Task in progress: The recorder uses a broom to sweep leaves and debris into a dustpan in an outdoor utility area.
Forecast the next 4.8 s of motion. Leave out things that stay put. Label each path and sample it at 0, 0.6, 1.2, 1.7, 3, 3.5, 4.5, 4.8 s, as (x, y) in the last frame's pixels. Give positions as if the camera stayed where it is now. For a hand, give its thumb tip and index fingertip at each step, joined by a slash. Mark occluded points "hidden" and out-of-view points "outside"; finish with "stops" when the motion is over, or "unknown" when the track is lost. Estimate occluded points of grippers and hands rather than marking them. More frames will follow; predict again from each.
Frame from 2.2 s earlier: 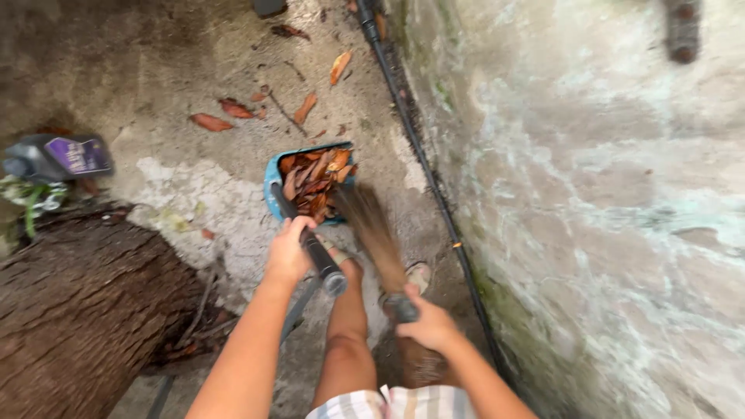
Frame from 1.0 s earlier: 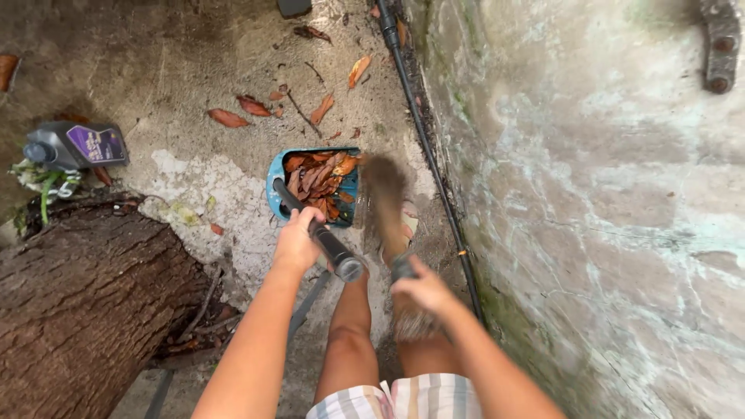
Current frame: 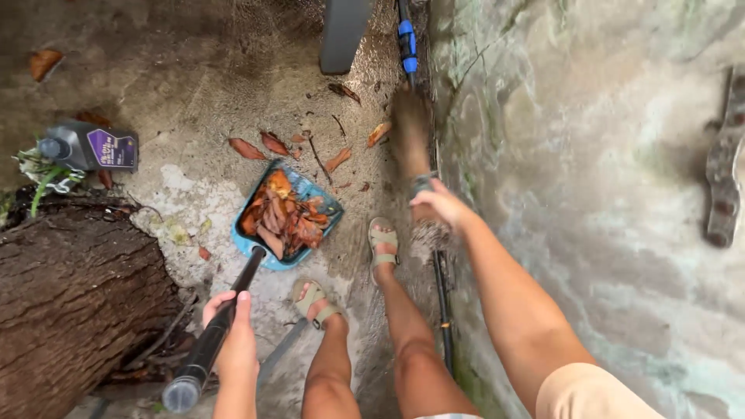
blue dustpan with long black handle: (277, 227) (274, 214) (281, 215) (277, 215) (277, 223) (272, 227) (269, 239) (266, 249)
brown stick broom: (417, 163) (398, 179) (465, 169) (422, 193) (382, 157) (358, 193) (313, 160) (334, 214)
pile of brown and orange leaves: (283, 216) (277, 204) (283, 204) (281, 206) (279, 213) (274, 216) (266, 227) (265, 239)
left hand: (244, 296)/(232, 295) (266, 273)/(252, 274) (274, 272)/(260, 273) (276, 273)/(263, 273) (286, 272)/(273, 273) (293, 261)/(275, 264) (294, 271)/(284, 278) (294, 277)/(282, 281)
right hand: (419, 205)/(428, 180) (429, 225)/(429, 194) (504, 190)/(492, 207) (454, 237)/(451, 224) (407, 199)/(406, 162) (395, 229)/(381, 199) (369, 197)/(340, 151) (395, 243)/(363, 200)

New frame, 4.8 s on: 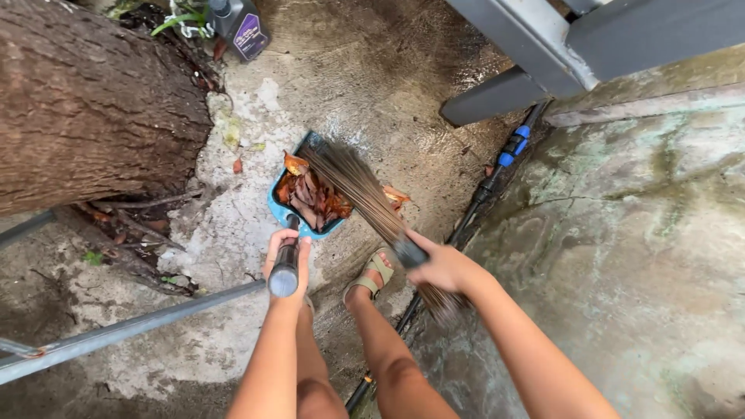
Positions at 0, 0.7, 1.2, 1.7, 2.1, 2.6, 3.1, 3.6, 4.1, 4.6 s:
blue dustpan with long black handle: (305, 200) (303, 213) stops
brown stick broom: (381, 219) (397, 291) (404, 313) (361, 295) (368, 239) (401, 311) (386, 321) (373, 278) (390, 253) (401, 280)
pile of brown and orange leaves: (311, 192) (316, 208) stops
left hand: (306, 240)/(294, 236) (286, 246)/(284, 245) (285, 236)/(285, 235) (285, 241)/(285, 236) (290, 250)/(290, 237) (283, 251)/(277, 241) (281, 246)/(279, 239) (276, 226)/(277, 236) (282, 235)/(282, 233) (239, 260)/(228, 251)
right hand: (411, 281)/(409, 227) (402, 346)/(416, 323) (403, 374)/(421, 344) (355, 359)/(381, 318) (358, 299)/(383, 259) (382, 373)/(411, 330) (400, 386)/(410, 357) (366, 324)/(384, 295) (376, 309)/(403, 269) (409, 362)/(429, 303)

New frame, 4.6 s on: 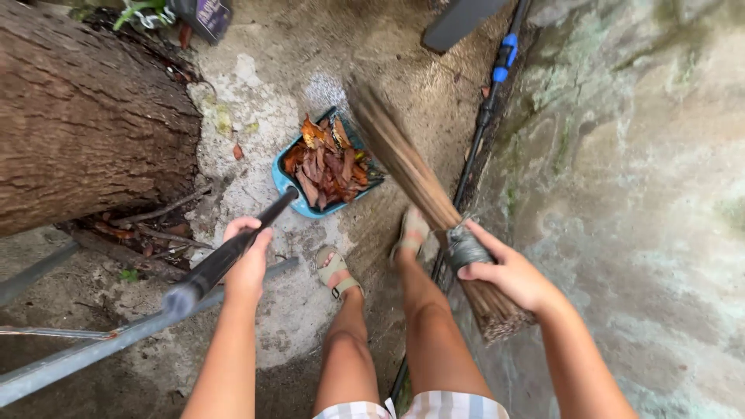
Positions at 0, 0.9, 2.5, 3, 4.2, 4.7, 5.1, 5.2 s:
blue dustpan with long black handle: (318, 175) outside outside outside outside outside outside outside
brown stick broom: (433, 204) outside outside outside outside outside outside outside
pile of brown and orange leaves: (326, 164) outside outside outside outside outside outside outside
left hand: (271, 232)/(258, 225) (422, 28)/(407, 35) outside outside outside outside outside outside
right hand: (463, 274)/(466, 220) outside outside outside outside outside outside outside

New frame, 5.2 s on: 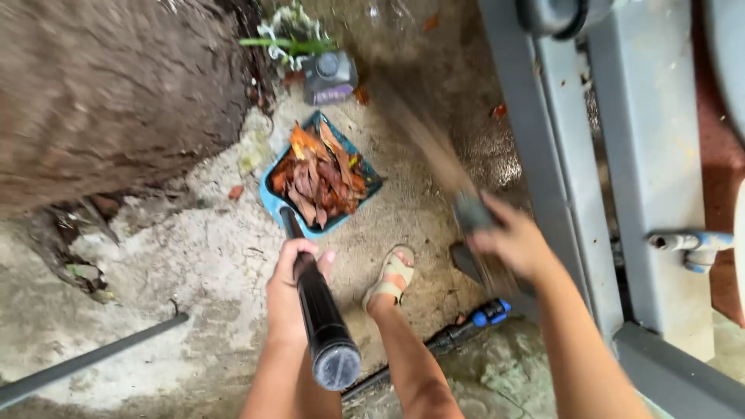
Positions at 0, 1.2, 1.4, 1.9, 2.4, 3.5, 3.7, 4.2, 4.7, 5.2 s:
blue dustpan with long black handle: (312, 186) (323, 194) (326, 198) (323, 198) (325, 201) (292, 216) (288, 215) (316, 216) (323, 226) (311, 289)
brown stick broom: (452, 180) (484, 215) (467, 176) (458, 183) (449, 200) (494, 198) (476, 235) (434, 212) (436, 240) (500, 362)
pile of brown and orange leaves: (318, 173) (328, 180) (332, 184) (331, 183) (331, 186) (297, 205) (294, 204) (323, 203) (331, 214) (318, 272)
left hand: (332, 253)/(311, 254) (337, 269)/(316, 268) (340, 269)/(321, 268) (341, 268)/(322, 267) (341, 273)/(321, 271) (317, 278)/(298, 275) (313, 281)/(295, 278) (330, 284)/(311, 283) (339, 291)/(318, 290) (280, 404)/(263, 404)
right hand: (475, 243)/(486, 192) (528, 307)/(521, 242) (490, 262)/(481, 205) (482, 275)/(477, 222) (489, 297)/(476, 236) (478, 238)/(502, 219) (486, 315)/(509, 273) (454, 288)/(466, 239) (465, 321)/(475, 267) outside/(562, 394)

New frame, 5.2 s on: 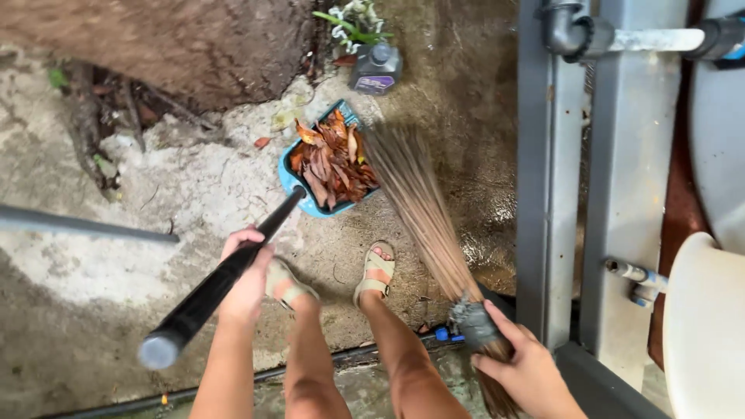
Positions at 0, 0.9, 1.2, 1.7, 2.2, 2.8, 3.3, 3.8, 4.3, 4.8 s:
blue dustpan with long black handle: (324, 170) (184, 314) (181, 321) (161, 353) (160, 365) (159, 364) (148, 378) (139, 399) outside outside
brown stick broom: (448, 268) (340, 405) (305, 335) (274, 300) (270, 339) (288, 302) (299, 346) (291, 383) outside outside
pile of brown and orange leaves: (333, 158) (181, 297) (180, 306) (158, 340) (158, 351) (156, 351) (144, 365) (133, 387) outside outside
left hand: (272, 248)/(261, 239) outside outside outside (175, 413)/(157, 415) (177, 417)/(161, 416) outside outside outside outside
right hand: (472, 358)/(487, 301) outside outside/(373, 333) (324, 338)/(326, 284) (323, 388)/(323, 322) (331, 352)/(341, 294) (336, 405)/(349, 350) outside/(339, 389) outside outside

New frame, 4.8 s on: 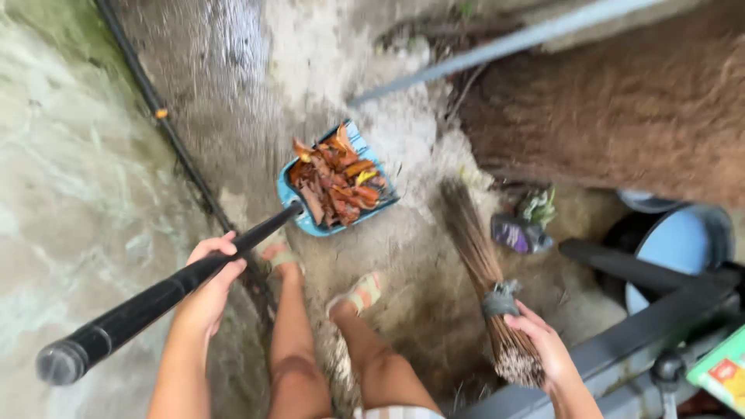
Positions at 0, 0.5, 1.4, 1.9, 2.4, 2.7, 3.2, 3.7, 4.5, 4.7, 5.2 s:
blue dustpan with long black handle: (329, 189) (147, 88) outside outside outside outside outside outside outside outside outside
brown stick broom: (488, 277) (403, 219) outside outside outside outside outside outside outside outside outside
pile of brown and orange leaves: (336, 178) (152, 71) outside outside outside outside outside outside outside outside outside
left hand: (242, 264)/(231, 250) (111, 177)/(86, 169) outside outside outside outside outside outside outside outside outside
right hand: (511, 319)/(511, 302) (471, 289)/(464, 256) outside outside outside outside outside outside outside outside outside

